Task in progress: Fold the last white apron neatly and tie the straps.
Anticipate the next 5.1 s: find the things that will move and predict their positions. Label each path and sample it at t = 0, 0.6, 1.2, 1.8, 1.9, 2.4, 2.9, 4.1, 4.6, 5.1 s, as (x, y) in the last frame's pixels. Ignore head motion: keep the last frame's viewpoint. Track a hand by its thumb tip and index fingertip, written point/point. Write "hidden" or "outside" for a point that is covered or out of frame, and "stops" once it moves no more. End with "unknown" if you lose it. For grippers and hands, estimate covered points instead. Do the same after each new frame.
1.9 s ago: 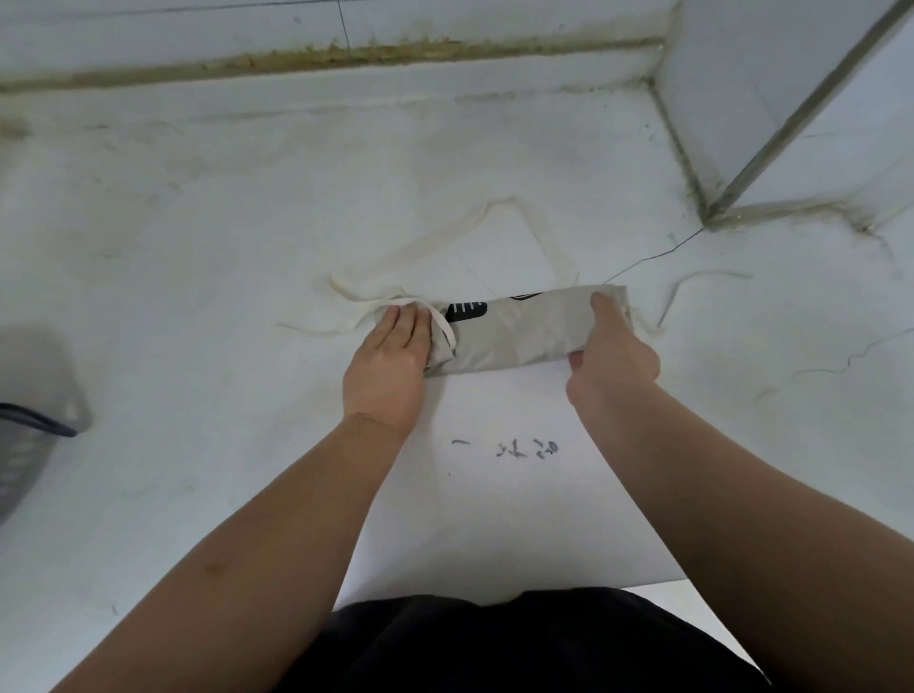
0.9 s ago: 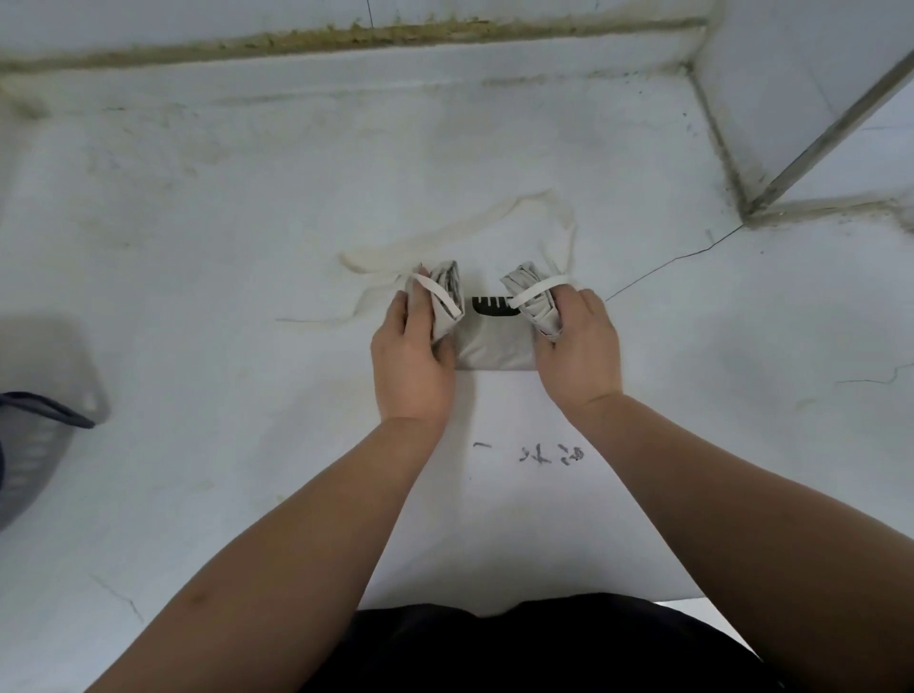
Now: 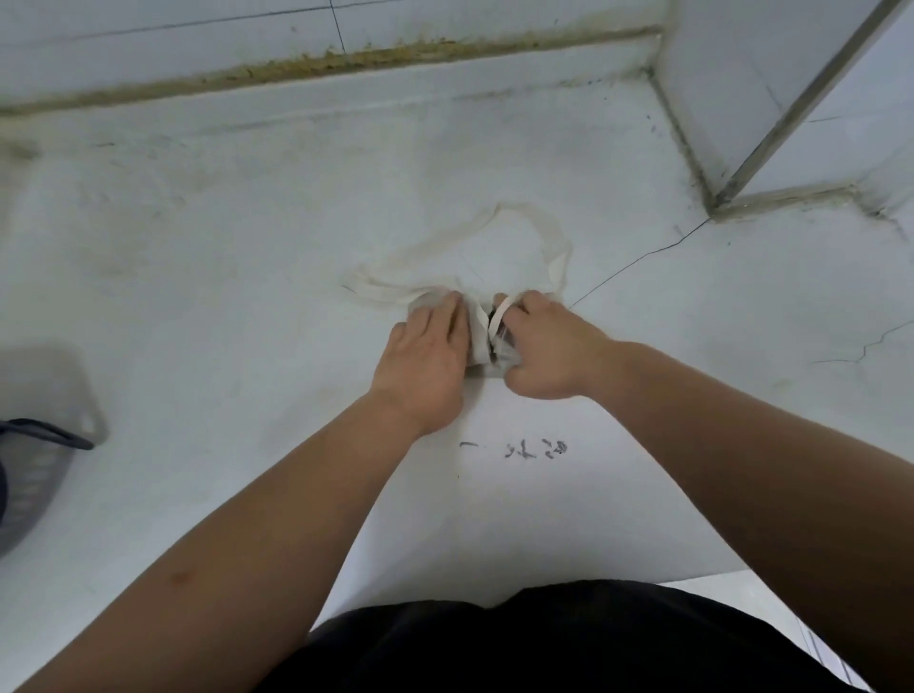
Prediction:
white apron with straps: (486, 337) (481, 345) (487, 340) (477, 351) (478, 351) (475, 351) (479, 355) (477, 358) (478, 352) (484, 355)
left hand: (453, 364)/(462, 296) (466, 315)/(467, 339) (487, 292)/(477, 335) (470, 286)/(480, 308) (477, 287)/(489, 310) (464, 295)/(477, 305) (471, 305)/(480, 314) (473, 311)/(486, 308) (496, 332)/(491, 321) (491, 335)/(491, 331)
right hand: (507, 361)/(498, 316) (472, 298)/(485, 324) (465, 286)/(465, 307) (468, 335)/(493, 353) (460, 325)/(490, 336) (486, 291)/(473, 297) (483, 332)/(475, 328) (491, 319)/(466, 321) (501, 307)/(502, 306) (555, 256)/(566, 248)

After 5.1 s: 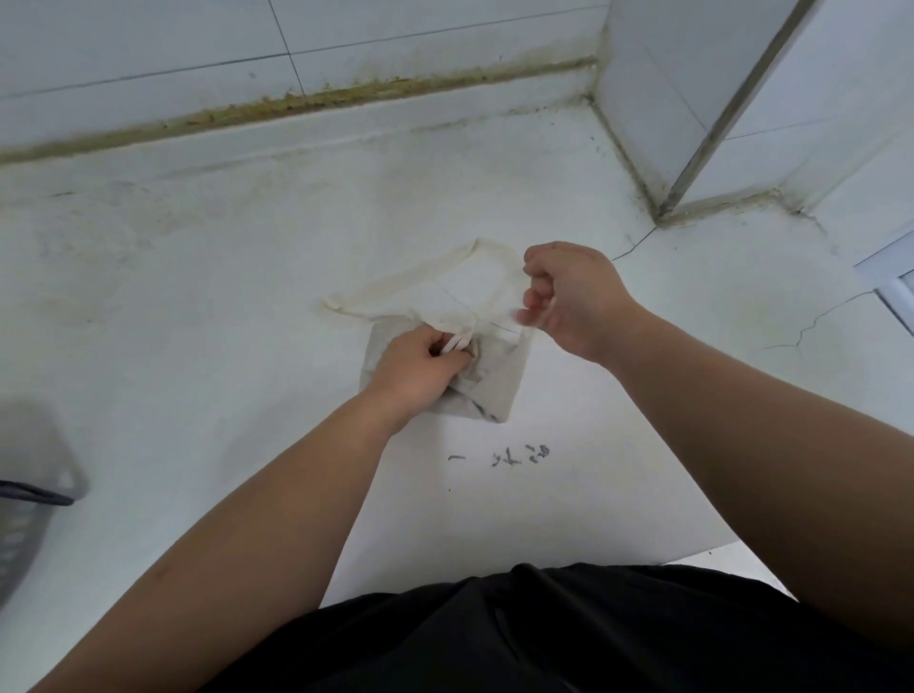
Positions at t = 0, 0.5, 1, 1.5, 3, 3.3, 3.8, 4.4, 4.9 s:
white apron with straps: (464, 372) (462, 374) (439, 360) (434, 359) (443, 361) (438, 364) stops
left hand: (468, 351)/(468, 348) (465, 318)/(450, 353) (392, 308)/(414, 320) (322, 327)/(349, 335) (424, 360)/(419, 355) (424, 361)/(412, 363) (424, 358)/(412, 366) (417, 354)/(396, 380) (422, 361)/(413, 384)
right hand: (521, 274)/(530, 266) (502, 307)/(513, 337) (496, 323)/(492, 344) (525, 315)/(514, 329) (487, 345)/(485, 343) (457, 356)/(479, 361) (441, 361)/(474, 366) (445, 346)/(469, 366) (438, 359)/(454, 369)

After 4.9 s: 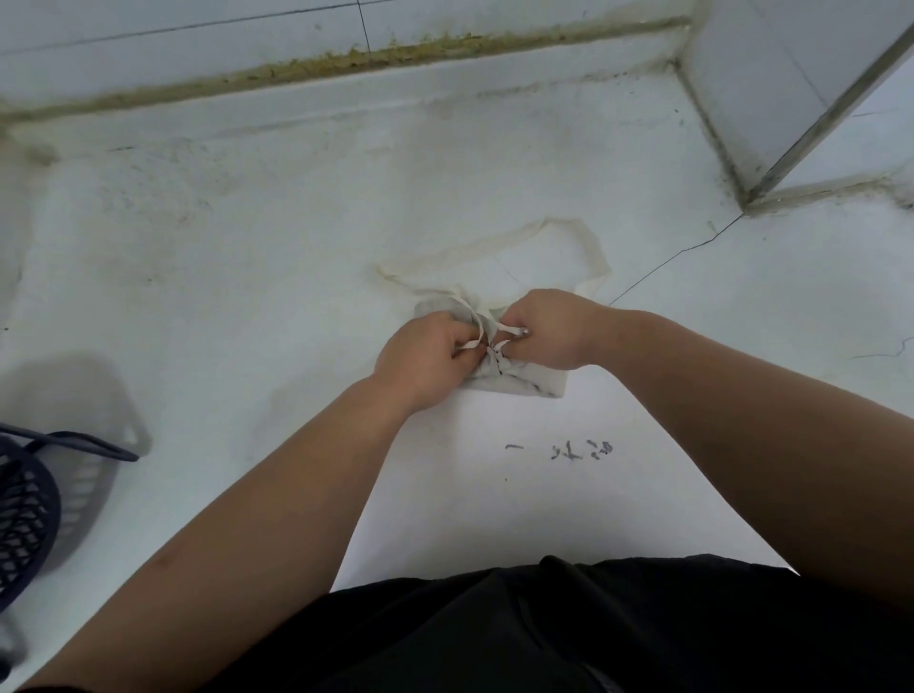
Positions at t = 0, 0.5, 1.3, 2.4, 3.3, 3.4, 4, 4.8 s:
white apron with straps: (494, 354) (484, 335) (458, 331) (460, 332) (452, 319) (458, 314) (469, 308) (473, 323)
left hand: (481, 344)/(472, 368) (444, 328)/(442, 332) (378, 337)/(399, 332) (431, 351)/(438, 336) (389, 322)/(400, 322) (394, 312)/(391, 340) (451, 301)/(391, 309) (444, 336)/(430, 322)
right hand: (499, 344)/(516, 355) (564, 329)/(562, 341) (537, 325)/(546, 338) (487, 323)/(479, 331) (508, 353)/(483, 303) (503, 333)/(491, 308) (472, 312)/(496, 302) (478, 340)/(497, 346)

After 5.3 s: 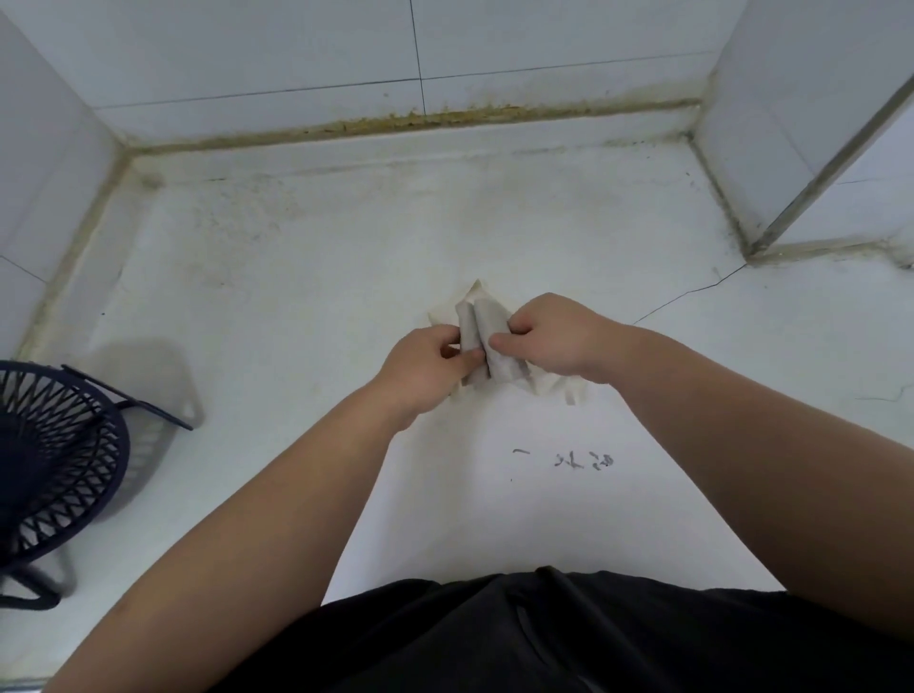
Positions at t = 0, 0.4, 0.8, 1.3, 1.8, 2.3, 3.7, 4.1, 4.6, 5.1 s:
white apron with straps: (488, 343) (489, 346) (488, 355) (495, 357) (512, 348) (496, 338) (501, 374) (493, 371) stops
left hand: (484, 347)/(477, 357) (476, 330)/(472, 341) (454, 370)/(468, 362) (476, 360)/(464, 371) (502, 330)/(481, 344) (480, 317)/(488, 324) (492, 337)/(498, 323) (483, 330)/(490, 329) (492, 328)/(493, 331) (485, 320)/(488, 325)
right hand: (494, 336)/(532, 350) (496, 328)/(505, 340) (509, 341)/(484, 336) (491, 331)/(510, 333) (517, 329)/(522, 333) (534, 329)/(506, 315) (491, 331)/(515, 345) (484, 343)/(487, 328) (496, 318)/(496, 317) (487, 330)/(503, 308)

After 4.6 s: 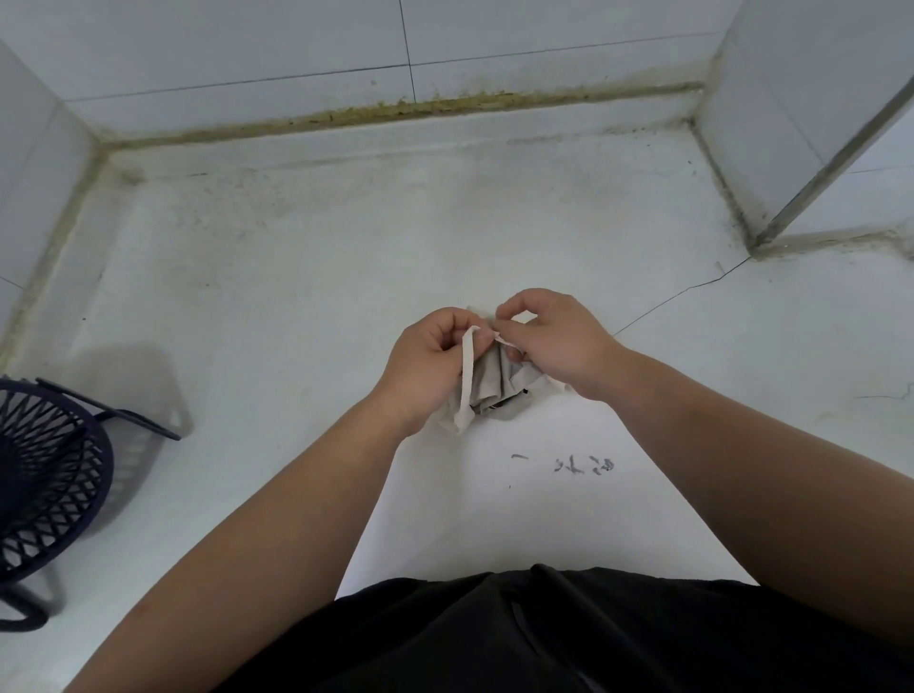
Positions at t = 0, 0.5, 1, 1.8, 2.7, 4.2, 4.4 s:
white apron with straps: (491, 372) (489, 368) (482, 367) (479, 352) (479, 350) (474, 376) (478, 376)
left hand: (488, 332)/(489, 335) (481, 323)/(484, 328) (476, 320)/(479, 325) (449, 321)/(455, 327) (443, 310)/(447, 312) (464, 332)/(457, 307) (475, 331)/(464, 311)
right hand: (492, 320)/(492, 320) (483, 333)/(499, 310) (487, 327)/(497, 351) (516, 278)/(507, 308) (489, 336)/(504, 338) (481, 313)/(484, 332) (477, 310)/(487, 333)

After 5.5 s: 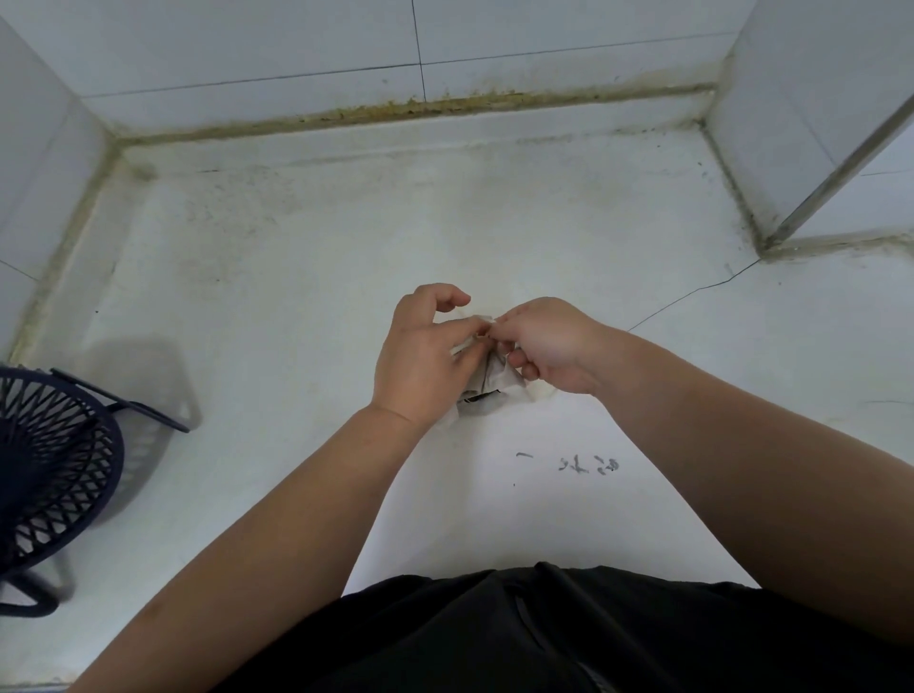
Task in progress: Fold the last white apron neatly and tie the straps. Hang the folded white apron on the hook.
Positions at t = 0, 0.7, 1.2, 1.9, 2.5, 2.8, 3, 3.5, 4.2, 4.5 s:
white apron with straps: (488, 369) (468, 352) (480, 353) (524, 238) outside outside outside hidden hidden hidden
left hand: (484, 332)/(489, 329) (402, 341)/(417, 338) (489, 364)/(459, 273) (517, 191)/(490, 202) outside outside unknown
right hand: (487, 333)/(497, 340) (508, 312)/(502, 302) (492, 305)/(488, 322) (596, 339)/(591, 320) outside unknown

